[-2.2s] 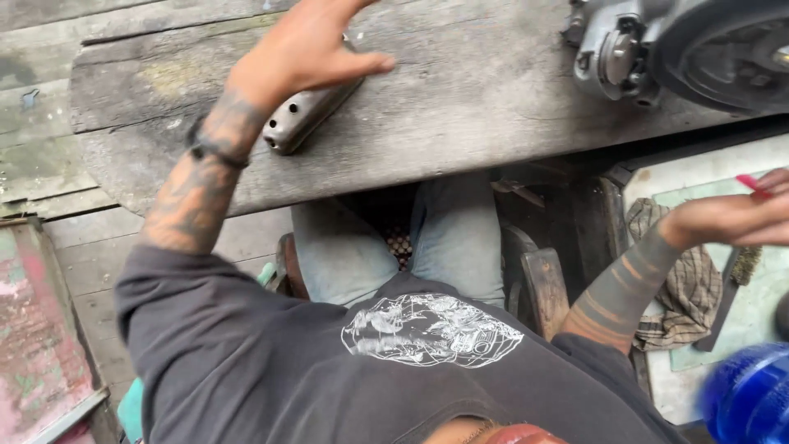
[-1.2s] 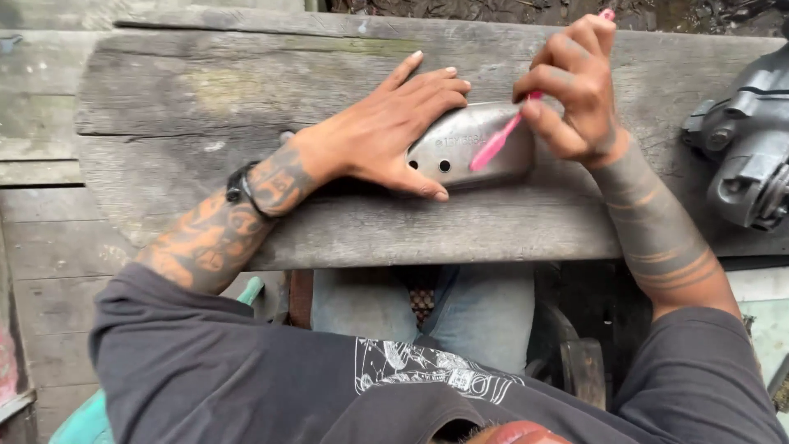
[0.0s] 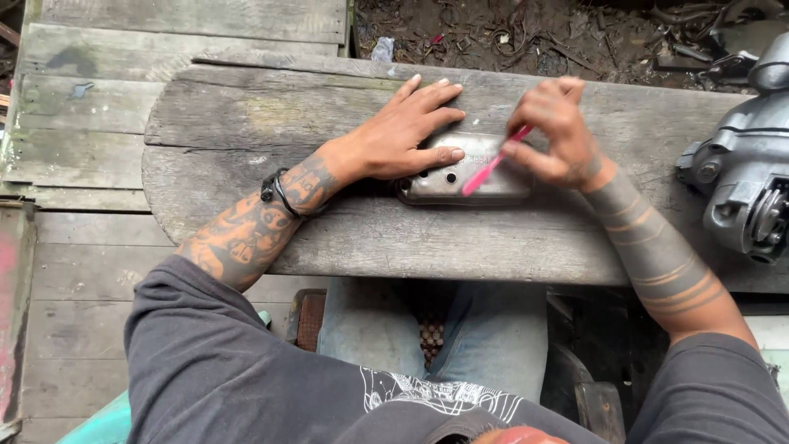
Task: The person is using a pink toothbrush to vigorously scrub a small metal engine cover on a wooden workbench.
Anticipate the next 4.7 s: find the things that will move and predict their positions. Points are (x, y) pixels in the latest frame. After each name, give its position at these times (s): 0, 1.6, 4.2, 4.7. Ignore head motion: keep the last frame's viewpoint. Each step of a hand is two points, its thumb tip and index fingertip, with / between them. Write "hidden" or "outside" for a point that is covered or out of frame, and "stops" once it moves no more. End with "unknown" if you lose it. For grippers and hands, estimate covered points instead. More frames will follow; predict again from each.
left hand: (461, 158)/(465, 117) (461, 159)/(465, 121) (481, 174)/(435, 164) (479, 174)/(471, 129)

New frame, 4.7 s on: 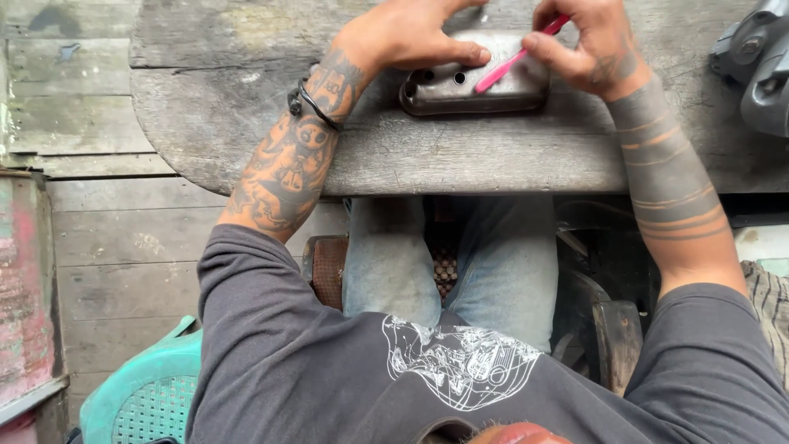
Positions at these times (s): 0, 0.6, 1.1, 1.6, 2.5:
pink toothbrush: (523, 53) (543, 42) (519, 52) (536, 39) (504, 72)
left hand: (487, 57)/(476, 12) (496, 69)/(503, 15) (484, 37)/outside (486, 36)/(486, 25) (485, 22)/(490, 11)
right hand: (530, 30)/(543, 25) (536, 32)/(558, 26) (517, 42)/(539, 32) (528, 25)/(551, 21) (505, 57)/(530, 42)

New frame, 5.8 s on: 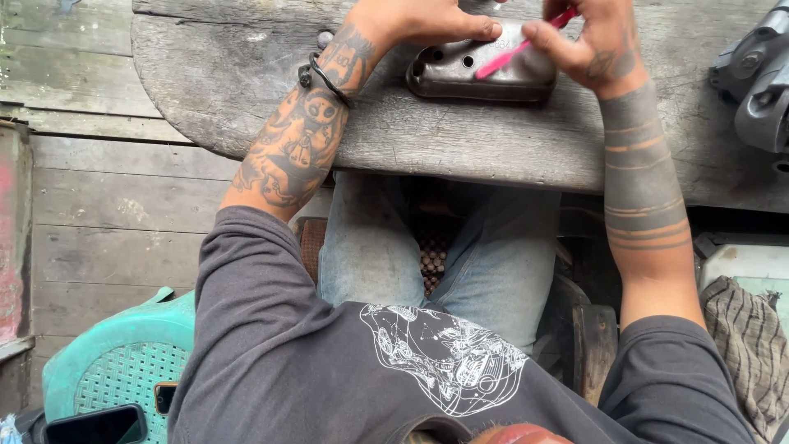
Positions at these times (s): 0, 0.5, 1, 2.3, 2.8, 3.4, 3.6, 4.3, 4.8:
pink toothbrush: (526, 44) (531, 49) hidden (512, 81) (524, 76) (535, 85) (538, 83) (512, 79) (519, 48)
small metal engine cover: (483, 62) (483, 63) (484, 61) (479, 118) (495, 124) (500, 123) (500, 121) (509, 106) (498, 104)
left hand: (502, 31)/(461, 30) (500, 30)/(498, 2) (504, 20)/(466, 30) (509, 82)/(506, 84) (530, 67)/(540, 58) (489, 146)/(531, 77) (465, 157)/(518, 77) (437, 61)/(486, 47) (450, 43)/(496, 35)

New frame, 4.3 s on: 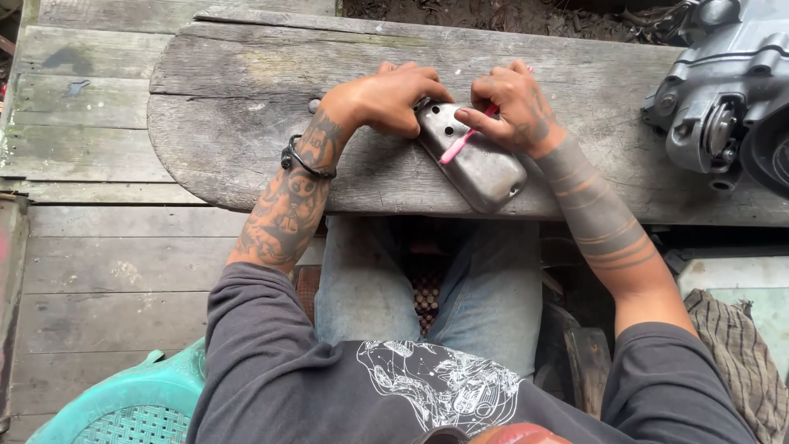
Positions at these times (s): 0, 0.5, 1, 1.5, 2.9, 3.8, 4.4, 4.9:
pink toothbrush: (472, 132) (475, 108) (478, 143) (467, 139) (478, 115) (490, 123) (481, 132) (476, 121)
small metal engine cover: (471, 154) (461, 153) (457, 166) (456, 162) stops
left hand: (407, 121)/(448, 108) (416, 106)/(455, 99) (430, 114)/(465, 111) (431, 114)/(455, 113) (438, 93)/(447, 104) (469, 80)/(461, 79) (466, 315)/(468, 295) (631, 276)/(614, 283)
right hand: (456, 115)/(483, 115) (462, 88)/(496, 98) (458, 110)/(492, 110) (454, 110)/(485, 109) (464, 93)/(491, 98) (479, 89)/(507, 99) (469, 95)/(496, 107) (465, 95)/(488, 107)

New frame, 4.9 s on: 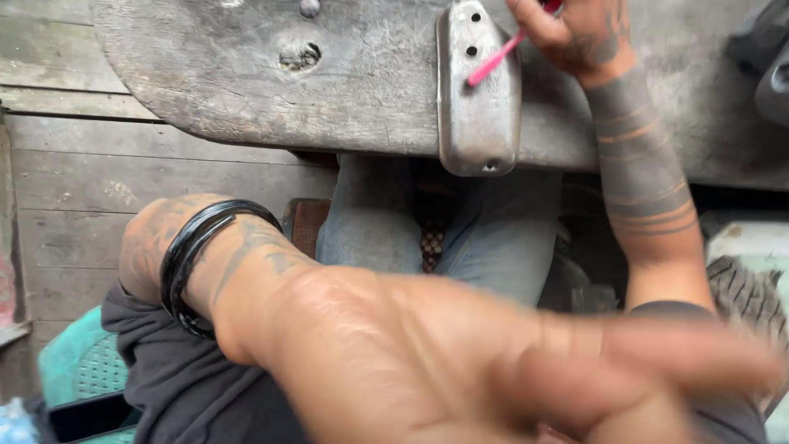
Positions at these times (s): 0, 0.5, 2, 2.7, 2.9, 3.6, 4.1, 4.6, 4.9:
pink toothbrush: (517, 41) hidden (529, 24) (521, 47) (536, 21) (525, 37) (520, 36) (528, 31) (531, 25)
left hand: (715, 282)/(685, 285) outside outside outside outside outside outside (488, 18)/outside (487, 18)/outside

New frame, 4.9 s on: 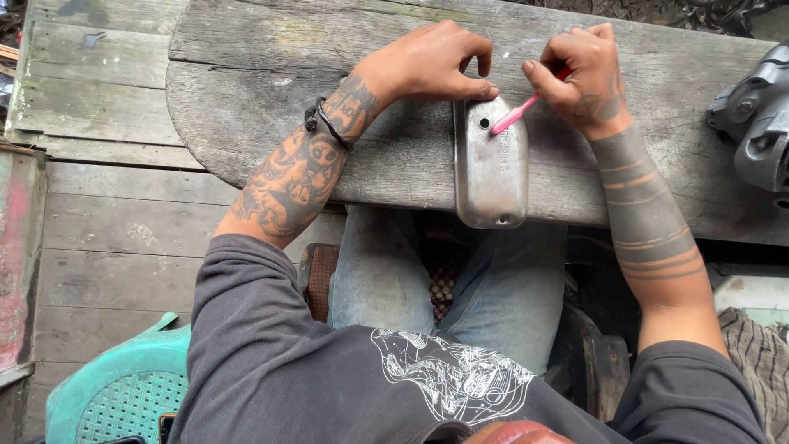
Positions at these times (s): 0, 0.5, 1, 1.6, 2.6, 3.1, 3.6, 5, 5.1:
pink toothbrush: (533, 100) (529, 123) (523, 110) (532, 108) (527, 96) (545, 88) (537, 103) (518, 120) (528, 103)
left hand: (496, 96)/(480, 77) (496, 93)/(481, 74) (494, 93)/(479, 74) (496, 92)/(479, 74) (498, 93)/(479, 77) (497, 91)/(480, 74) (498, 90)/(480, 71) (482, 70)/(480, 69) (482, 70)/(481, 69)
right hand: (520, 73)/(546, 86) (522, 83)/(546, 95) (515, 82)/(539, 93) (523, 71)/(548, 87) (521, 69)/(546, 83) (534, 57)/(556, 70) (526, 67)/(550, 81) (507, 87)/(535, 94) (516, 76)/(545, 85)

